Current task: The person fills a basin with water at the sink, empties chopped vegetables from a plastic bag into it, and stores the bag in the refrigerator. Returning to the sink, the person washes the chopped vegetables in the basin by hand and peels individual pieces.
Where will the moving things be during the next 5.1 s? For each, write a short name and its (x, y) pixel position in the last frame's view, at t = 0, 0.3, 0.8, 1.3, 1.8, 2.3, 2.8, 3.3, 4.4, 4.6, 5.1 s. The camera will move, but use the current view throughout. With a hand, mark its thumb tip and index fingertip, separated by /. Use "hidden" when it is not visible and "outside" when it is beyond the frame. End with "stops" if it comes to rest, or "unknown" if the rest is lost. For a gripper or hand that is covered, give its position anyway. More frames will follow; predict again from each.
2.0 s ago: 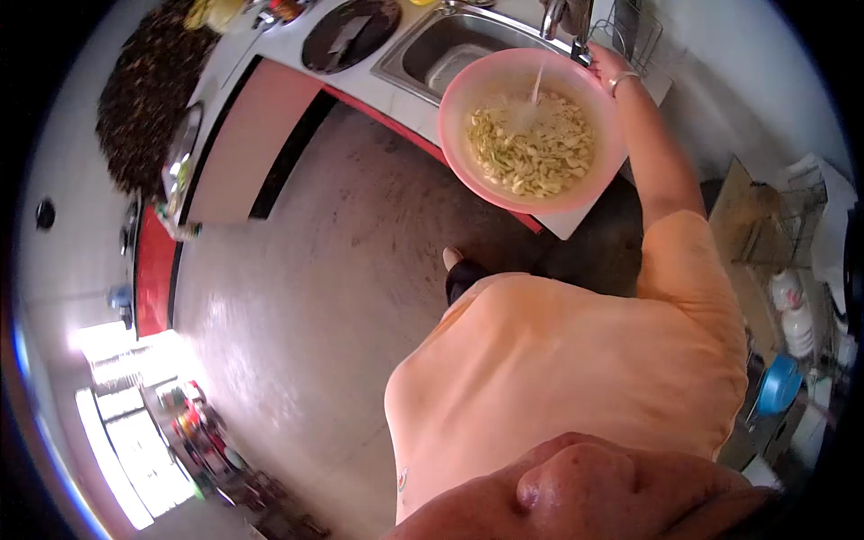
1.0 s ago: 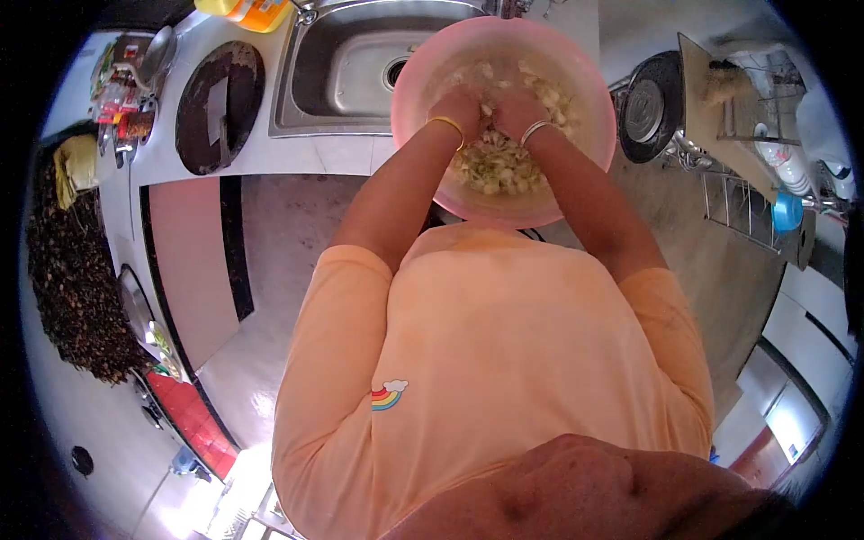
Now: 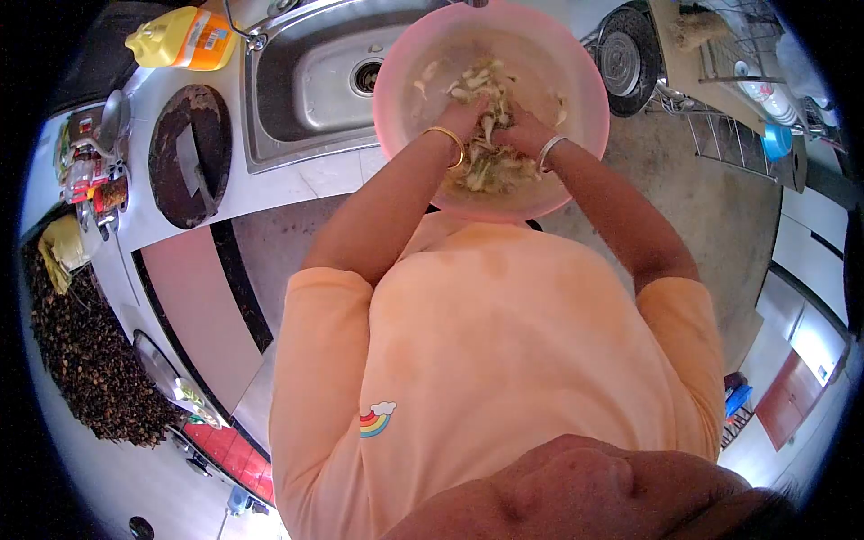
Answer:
chopped pale green vegetables: (490, 128) (486, 119) (491, 119) (483, 131) (493, 127) (489, 113) (490, 122) (487, 109) (486, 121) (486, 131) (489, 128)
left hand: (489, 103)/(473, 106) (470, 87)/(478, 104) (460, 95)/(434, 68) (443, 67)/(452, 74) (472, 103)/(452, 75) (511, 134)/(490, 130) (475, 115)/(464, 94) (470, 175)/(475, 135) (458, 85)/(427, 62) (442, 62)/(438, 58) (461, 71)/(455, 66)
right hand: (494, 140)/(498, 102) (477, 104)/(490, 98) (511, 85)/(508, 53) (440, 90)/(441, 82) (510, 102)/(494, 67) (500, 160)/(495, 120) (500, 117)/(500, 93) (519, 175)/(507, 140) (489, 72)/(488, 43) (450, 77)/(451, 51) (470, 82)/(468, 68)

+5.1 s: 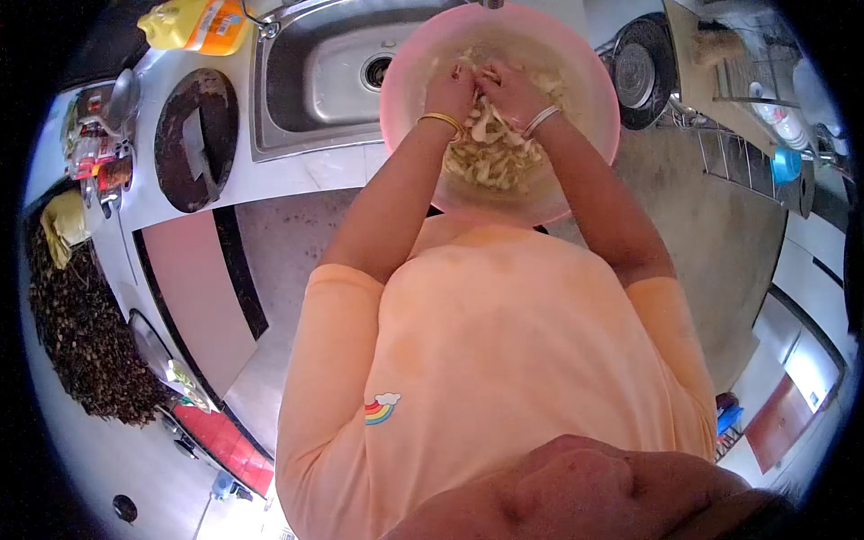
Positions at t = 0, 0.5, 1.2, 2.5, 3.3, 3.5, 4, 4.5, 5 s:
left hand: (472, 73)/(466, 67) (466, 168)/(480, 129) (483, 115)/(470, 90) (500, 100)/(494, 107) (480, 69)/(472, 58) (486, 55)/(500, 67) (492, 67)/(496, 79) (422, 54)/(474, 61) (411, 57)/(482, 61)
right hand: (480, 84)/(479, 70) (517, 164)/(494, 122) (506, 116)/(515, 99) (504, 113)/(499, 116) (507, 82)/(529, 65) (476, 76)/(491, 63) (501, 89)/(496, 89) (541, 91)/(514, 72) (564, 90)/(520, 78)

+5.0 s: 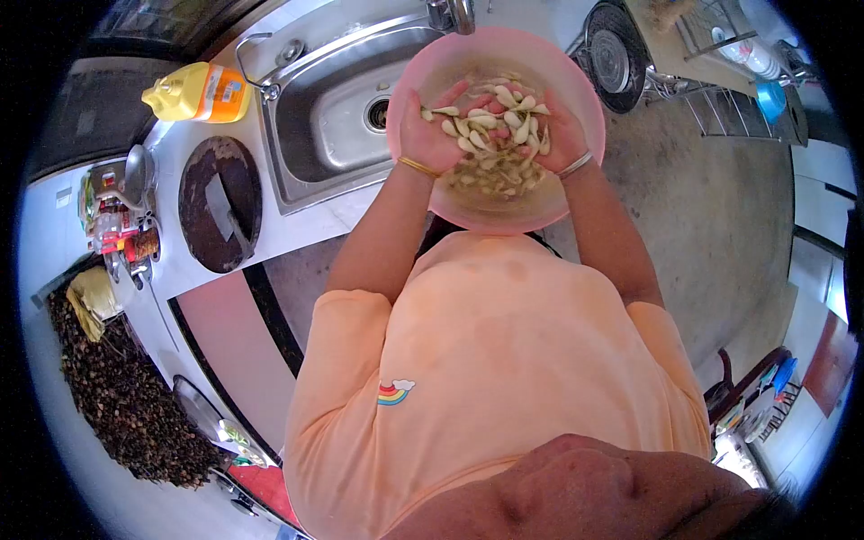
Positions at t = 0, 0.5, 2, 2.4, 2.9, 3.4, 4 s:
chopped pale green vegetables: (495, 132) (501, 141) (506, 151) (503, 134) (503, 147) (514, 147) (499, 149)
left hand: (410, 92)/(471, 82) (469, 117)/(465, 106) (486, 156)/(485, 135) (483, 178)/(493, 153) (488, 154)/(478, 127) (482, 132)/(457, 108) (479, 111)/(467, 75)
right hand: (546, 90)/(507, 89) (522, 105)/(520, 105) (516, 153)/(499, 128) (518, 180)/(506, 154) (510, 147)/(516, 131) (578, 163)/(587, 142) (567, 189)/(573, 197)

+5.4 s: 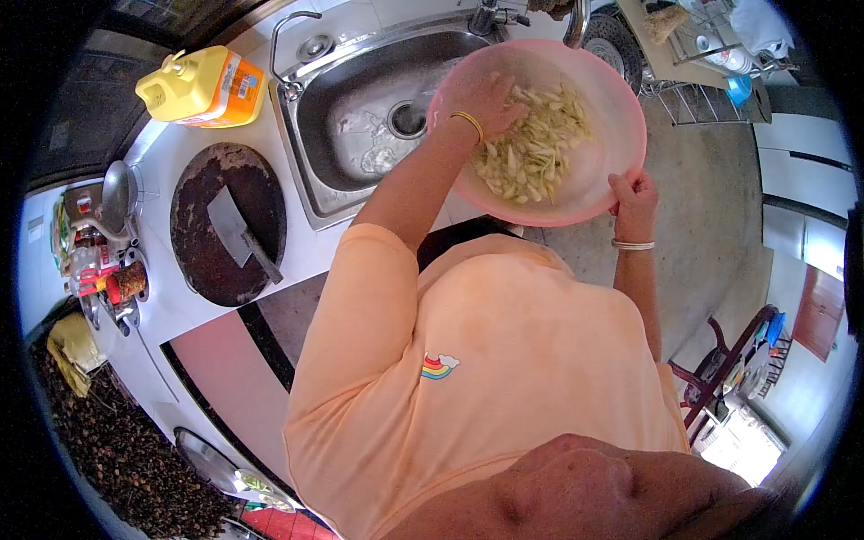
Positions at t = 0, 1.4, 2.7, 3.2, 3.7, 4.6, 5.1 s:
pink plastic basin: (536, 132) (534, 125) (559, 143) (571, 152) stops
chopped pale green vegetables: (531, 142) (530, 143) (537, 162) (543, 153) stops
left hand: (523, 105)/(509, 76) (526, 117)/(503, 79) (548, 129)/(540, 109) (338, 89)/(340, 91) (404, 107)/(403, 107) (418, 120)/(414, 119) (417, 114)/(415, 104)
right hand: (613, 176)/(625, 186) (615, 145)/(624, 157) (656, 181)/(657, 181) (664, 197)/(660, 197) (664, 193)/(661, 193) (661, 194)/(660, 193) (658, 201)/(659, 202)

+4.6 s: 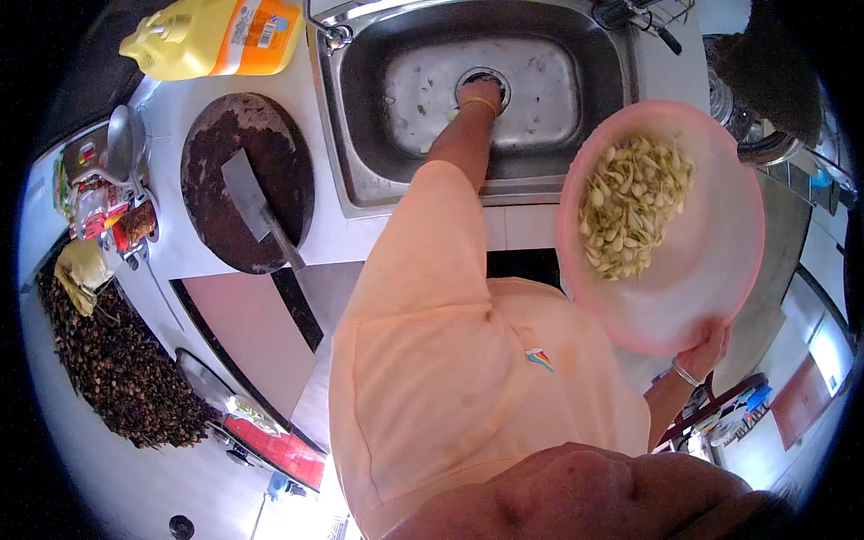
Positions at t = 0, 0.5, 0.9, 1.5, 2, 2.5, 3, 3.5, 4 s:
pink plastic basin: (660, 225) (662, 227) (669, 234) (683, 249) (686, 258) (683, 262) (685, 265) (687, 267) (682, 276)
chopped pale green vegetables: (632, 202) (631, 203) (641, 223) (653, 249) (658, 257) (656, 263) (658, 266) (660, 269) (646, 221)
left hand: (493, 98)/(488, 93) (495, 98)/(495, 83) (551, 86)/(549, 86) (574, 100)/(583, 108) (587, 117)/(593, 126) (571, 109)/(561, 101) (575, 98)/(576, 102) (597, 108)/(593, 94) (638, 179)/(648, 149)
right hand: (721, 317)/(720, 312) (715, 318)/(715, 318) (730, 320)/(730, 318) (744, 316)/(744, 319) (747, 326)/(744, 334) (740, 326)/(737, 332) (739, 328)/(735, 333) stops

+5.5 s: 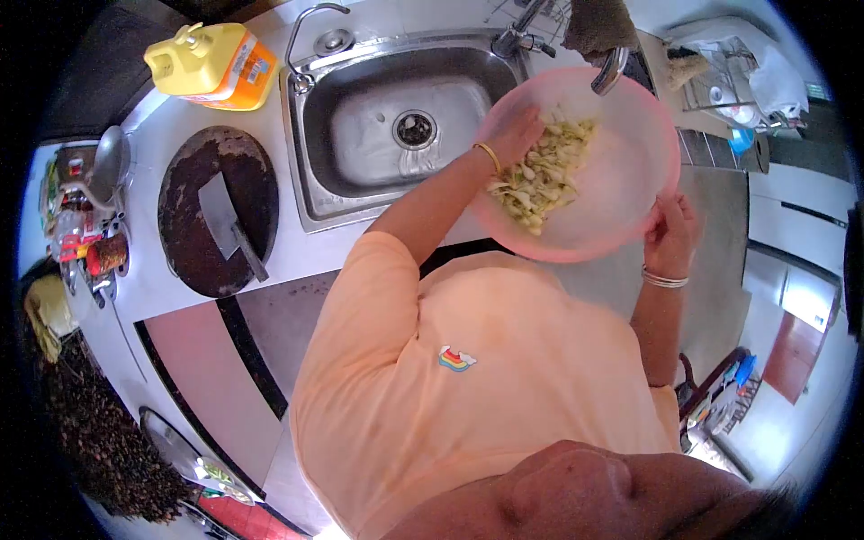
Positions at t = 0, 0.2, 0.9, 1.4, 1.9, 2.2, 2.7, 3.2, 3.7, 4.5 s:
pink plastic basin: (574, 165) (563, 156) (573, 153) (568, 166) (565, 168) (563, 168) (557, 173) stops
chopped pale green vegetables: (543, 170) (539, 157) (560, 152) (556, 165) (558, 167) (555, 167) (564, 164) (558, 169) (557, 188) (552, 188)
chrome faucet handle: (540, 46) (540, 46) (540, 46) (545, 47) (546, 51) (549, 50) (571, 54) (614, 76) stops
left hand: (542, 129)/(541, 113) (546, 126)/(533, 103) (529, 185)/(504, 153) (525, 196)/(501, 171) (526, 197)/(501, 174) (521, 196)/(494, 172) (576, 169)/(543, 124) (558, 160)/(550, 147) (551, 177)/(538, 148) (547, 201)/(529, 166)
right hand: (659, 193)/(657, 197) (655, 197)/(651, 197) (594, 55)/(594, 46) (549, 54)/(547, 53) (542, 60)/(543, 60) (548, 58)/(547, 59) (562, 61)/(558, 61) (582, 83)/(577, 71) (553, 151)/(555, 138) (553, 189)/(543, 162)

